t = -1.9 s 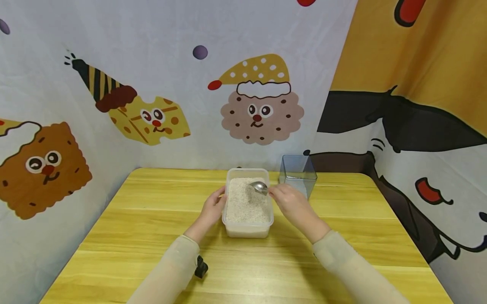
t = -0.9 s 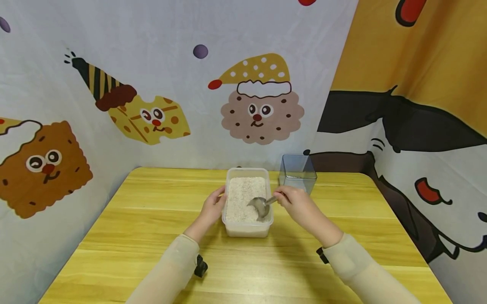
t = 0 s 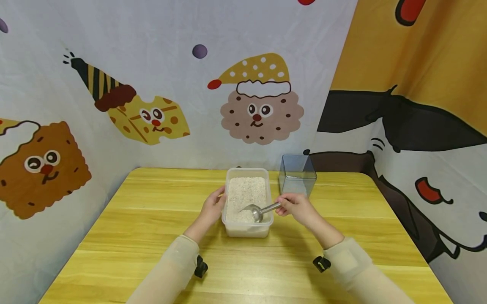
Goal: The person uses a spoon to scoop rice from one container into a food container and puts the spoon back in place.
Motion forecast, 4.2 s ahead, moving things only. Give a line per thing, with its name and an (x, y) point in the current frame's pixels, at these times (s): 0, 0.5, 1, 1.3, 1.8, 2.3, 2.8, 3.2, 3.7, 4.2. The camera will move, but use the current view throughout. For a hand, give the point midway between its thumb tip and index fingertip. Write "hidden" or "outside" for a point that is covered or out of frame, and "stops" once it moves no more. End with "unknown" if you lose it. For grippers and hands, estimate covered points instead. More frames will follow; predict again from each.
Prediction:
metal scoop: (259, 212) (256, 212) (259, 206) (261, 204) (264, 201) (270, 193) (279, 181) (291, 172) (304, 169) (318, 170)
right hand: (279, 202) (277, 204) (286, 198) (289, 198) (294, 199) (300, 193) (311, 183) (324, 177) (337, 176) (351, 178)

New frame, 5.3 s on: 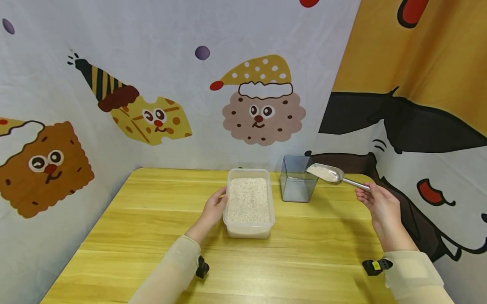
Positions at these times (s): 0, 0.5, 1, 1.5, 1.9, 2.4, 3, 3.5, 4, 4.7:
metal scoop: (334, 176) (333, 169) (329, 165) (322, 166) (321, 165) (319, 168) (304, 166) (276, 179) (263, 192) (257, 201)
right hand: (371, 183) (368, 175) (360, 166) (348, 167) (348, 168) (351, 175) (336, 175) (309, 182) (283, 194) (275, 204)

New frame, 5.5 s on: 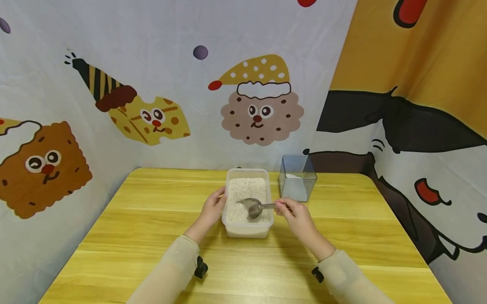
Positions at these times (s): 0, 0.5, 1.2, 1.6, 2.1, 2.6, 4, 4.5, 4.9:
metal scoop: (257, 207) (254, 212) (254, 210) (256, 207) (260, 204) (265, 200) (290, 177) (307, 171) (317, 172)
right hand: (276, 204) (275, 205) (281, 204) (285, 203) (291, 201) (295, 199) (323, 181) (341, 178) (352, 180)

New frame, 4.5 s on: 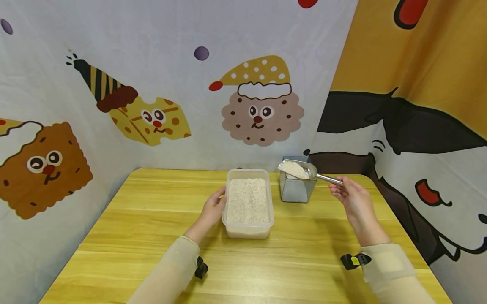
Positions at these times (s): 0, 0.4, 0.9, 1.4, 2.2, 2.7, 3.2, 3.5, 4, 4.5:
metal scoop: (307, 171) (318, 173) (327, 175) (336, 178) (337, 177) (335, 175) (330, 171) (328, 171) (326, 172) (320, 173)
right hand: (341, 179) (352, 181) (363, 183) (373, 185) (375, 182) (372, 175) (361, 166) (356, 165) (361, 171) (354, 182)

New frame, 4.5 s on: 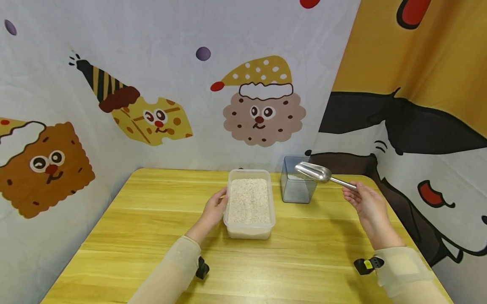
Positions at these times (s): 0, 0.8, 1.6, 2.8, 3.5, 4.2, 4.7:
metal scoop: (322, 174) (301, 173) (269, 186) (261, 187) (263, 200) (262, 208) (260, 213)
right hand: (356, 183) (335, 180) (298, 186) (274, 191) (277, 197) (280, 200) (278, 204)

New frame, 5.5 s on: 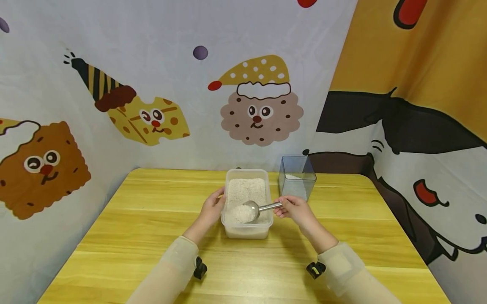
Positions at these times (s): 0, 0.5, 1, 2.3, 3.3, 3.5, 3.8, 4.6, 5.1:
metal scoop: (253, 211) (257, 206) (259, 203) (277, 184) (311, 172) (317, 173) (323, 174) (329, 173) (329, 171)
right hand: (279, 202) (285, 199) (289, 200) (309, 185) (344, 180) (351, 182) (357, 183) (366, 181) (365, 176)

